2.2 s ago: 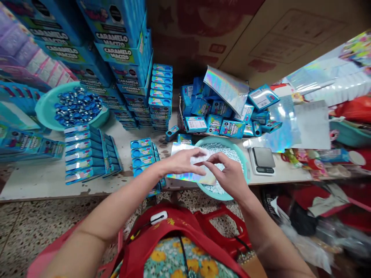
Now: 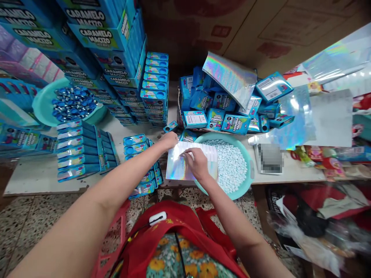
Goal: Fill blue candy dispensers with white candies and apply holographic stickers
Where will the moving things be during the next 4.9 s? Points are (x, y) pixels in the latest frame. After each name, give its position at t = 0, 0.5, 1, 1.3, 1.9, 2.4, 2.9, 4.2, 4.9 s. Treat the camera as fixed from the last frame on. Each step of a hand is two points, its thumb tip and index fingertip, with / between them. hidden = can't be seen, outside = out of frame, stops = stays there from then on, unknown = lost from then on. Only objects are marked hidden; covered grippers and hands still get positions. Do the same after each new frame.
holographic sticker sheet: (191, 162) (189, 164) (189, 164) (189, 164) (196, 163) (187, 163) (176, 168) (194, 161) (190, 162)
small holographic sticker: (185, 154) (166, 158) (139, 178) (142, 179) stops
small holographic sticker: hidden hidden hidden hidden hidden (188, 150) (120, 165) hidden hidden
left hand: (177, 144)/(178, 144) (157, 165)/(156, 170) (128, 181)/(128, 180) (127, 157)/(129, 155) (175, 145)/(176, 146) (181, 133)/(184, 129) (116, 163)/(121, 160) (171, 143)/(175, 140) (172, 141)/(175, 137)
right hand: (186, 153)/(185, 153) (168, 160)/(170, 161) (140, 178)/(146, 175) (177, 159)/(180, 154) (178, 150)/(178, 140) (191, 150)/(192, 152) (133, 160)/(135, 160) (175, 147)/(174, 137) (183, 152)/(182, 152)

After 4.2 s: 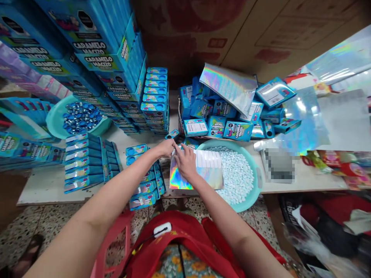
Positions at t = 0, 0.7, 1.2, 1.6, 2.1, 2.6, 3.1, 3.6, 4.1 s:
holographic sticker sheet: (196, 170) (192, 172) (192, 172) (192, 172) (192, 172) (196, 171) (204, 175) (212, 237) outside
small holographic sticker: hidden (179, 163) (145, 167) (132, 180) (136, 170) hidden hidden hidden hidden
left hand: (173, 152)/(176, 148) (174, 150)/(177, 146) (141, 172)/(145, 172) (123, 183)/(126, 182) (126, 184)/(126, 173) (190, 156)/(186, 157) (175, 168)/(169, 164) (132, 270)/(128, 272) outside/(141, 254)
right hand: (177, 156)/(176, 146) (184, 162)/(183, 162) (152, 172)/(154, 171) (139, 179)/(141, 179) (156, 172)/(163, 165) (218, 164)/(221, 159) (237, 167)/(240, 161) (262, 262)/(269, 240) outside/(260, 274)

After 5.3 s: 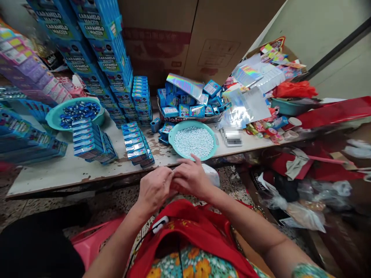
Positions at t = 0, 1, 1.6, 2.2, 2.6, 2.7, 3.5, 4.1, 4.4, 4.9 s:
holographic sticker sheet: (208, 175) (187, 157) (186, 148) (181, 147) (182, 148) (182, 148) (182, 148) (182, 148) (180, 148) (183, 158)
small holographic sticker: hidden hidden hidden (201, 131) (201, 122) (192, 122) (125, 132) (130, 130) hidden hidden
left hand: (169, 175)/(169, 179) (184, 138)/(180, 142) (196, 126)/(194, 130) (195, 127)/(194, 132) (198, 120)/(199, 119) (190, 124)/(190, 128) (120, 132)/(120, 132) (122, 128)/(121, 131) (181, 116)/(180, 118) (190, 129)/(187, 131)
right hand: (178, 178)/(177, 171) (203, 133)/(204, 139) (201, 126)/(198, 128) (202, 130)/(201, 131) (203, 119)/(205, 119) (193, 120)/(195, 122) (130, 129)/(131, 131) (153, 116)/(153, 112) (180, 138)/(180, 135) (194, 131)/(194, 127)

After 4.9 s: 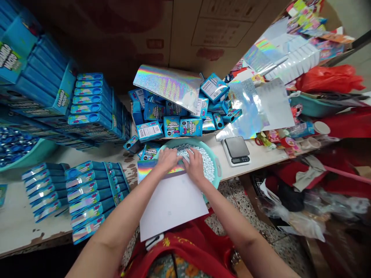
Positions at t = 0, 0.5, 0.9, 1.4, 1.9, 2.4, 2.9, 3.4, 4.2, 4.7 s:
holographic sticker sheet: (171, 197) (167, 195) (166, 193) (165, 195) (167, 194) (166, 192) (167, 191) (168, 190) (169, 194) (169, 194)
small holographic sticker: hidden hidden hidden hidden hidden hidden (192, 163) (190, 161) (185, 155) (163, 184)
left hand: (180, 155)/(176, 156) (181, 156)/(180, 160) (179, 156)/(180, 160) (182, 161)/(182, 163) (184, 160)/(183, 163) (183, 161)/(182, 164) (184, 158)/(183, 161) (187, 157)/(184, 160) (183, 154)/(182, 157) (156, 171)/(158, 178)
right hand: (185, 158)/(186, 151) (183, 166)/(182, 156) (187, 168)/(186, 163) (189, 157)/(187, 158) (188, 156)/(187, 160) (186, 161)/(186, 163) (189, 165)/(189, 160) (188, 162)/(189, 160) (185, 156)/(187, 154) (164, 186)/(162, 180)

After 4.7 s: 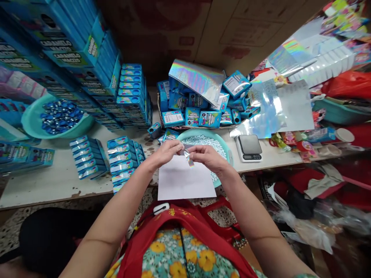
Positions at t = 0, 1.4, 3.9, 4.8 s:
tray of blue candy dispensers: (121, 163) (121, 163) (60, 159) (64, 160)
small holographic sticker: (188, 156) (134, 169) hidden hidden
left hand: (183, 145)/(183, 152) (131, 176)/(132, 181) (62, 146)/(46, 138) unknown
right hand: (189, 157)/(187, 153) (134, 162)/(139, 158) (126, 157)/(125, 153) (180, 166)/(177, 164)

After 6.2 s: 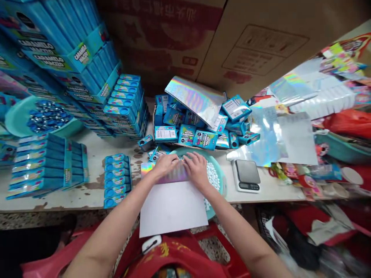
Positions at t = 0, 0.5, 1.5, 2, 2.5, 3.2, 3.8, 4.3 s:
holographic sticker sheet: (172, 197) (169, 190) (170, 190) (170, 190) (169, 200) (169, 203) (168, 202) (172, 188)
small holographic sticker: hidden (188, 172) (104, 206) (110, 202) hidden hidden hidden hidden
left hand: (178, 160)/(179, 163) (178, 159)/(178, 162) (96, 207)/(99, 207) (104, 211)/(107, 204) (172, 157)/(167, 154) (168, 164)/(164, 165) (174, 160)/(171, 163) (180, 158)/(182, 149)
right hand: (186, 163)/(184, 157) (191, 170)/(191, 172) (114, 202)/(113, 204) (117, 202)/(121, 195) (167, 177)/(171, 167) (175, 168)/(175, 156) (181, 174)/(183, 162) (192, 172)/(193, 172)

